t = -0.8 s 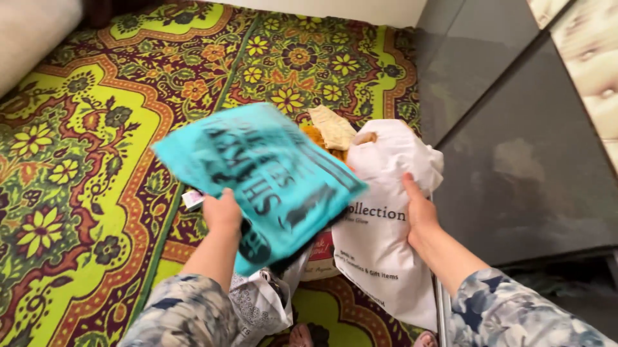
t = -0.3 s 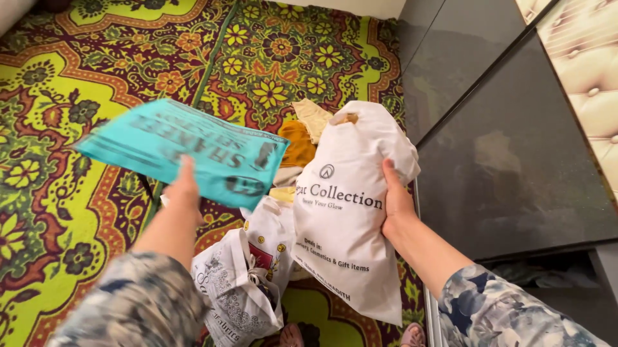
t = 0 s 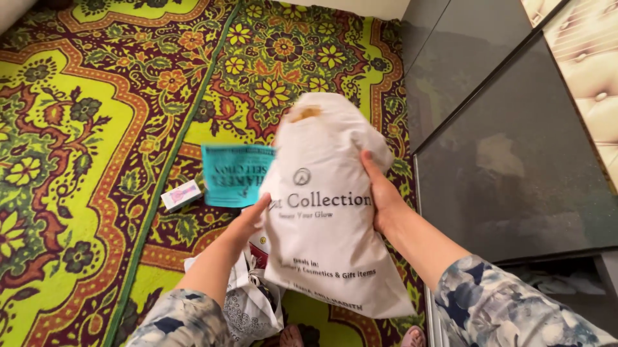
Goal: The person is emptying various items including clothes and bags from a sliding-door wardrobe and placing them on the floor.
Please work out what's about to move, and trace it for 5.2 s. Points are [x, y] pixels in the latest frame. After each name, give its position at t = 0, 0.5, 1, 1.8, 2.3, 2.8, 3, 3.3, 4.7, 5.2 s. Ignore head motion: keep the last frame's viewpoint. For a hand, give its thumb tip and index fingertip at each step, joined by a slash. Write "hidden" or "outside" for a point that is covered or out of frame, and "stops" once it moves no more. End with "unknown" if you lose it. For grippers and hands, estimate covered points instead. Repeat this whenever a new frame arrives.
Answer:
white Aayat Collection bag: [326, 207] [265, 219] [261, 237] [275, 250] stops
left hand: [262, 197]/[265, 201] [230, 215]/[231, 228] [254, 216]/[254, 227] [442, 248]/[428, 255] outside outside outside outside outside [543, 327]/[537, 339]
right hand: [363, 150]/[340, 163] [312, 162]/[316, 163] [350, 195]/[353, 200] [539, 258]/[519, 260] outside outside outside outside outside outside

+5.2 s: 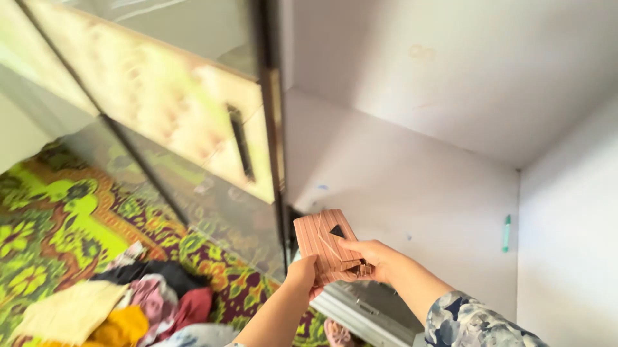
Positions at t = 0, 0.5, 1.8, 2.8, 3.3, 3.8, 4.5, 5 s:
brown striped paper gift bag: [330, 246] [231, 317] outside stops
green pen: [506, 233] [506, 233] [506, 233] [506, 233] [506, 233] [506, 233] [413, 227] [257, 299]
left hand: [314, 255]/[322, 262] [213, 346]/[232, 339] outside [254, 298]/[259, 300] [352, 246]/[354, 248] [379, 229]/[380, 233] [353, 240]/[356, 249] [225, 302]/[237, 310]
right hand: [341, 241]/[338, 252] [241, 313]/[238, 324] [191, 336]/[209, 324] [305, 273]/[318, 272] [441, 231]/[447, 239] [470, 222]/[474, 228] [404, 226]/[405, 227] [247, 292]/[258, 303]

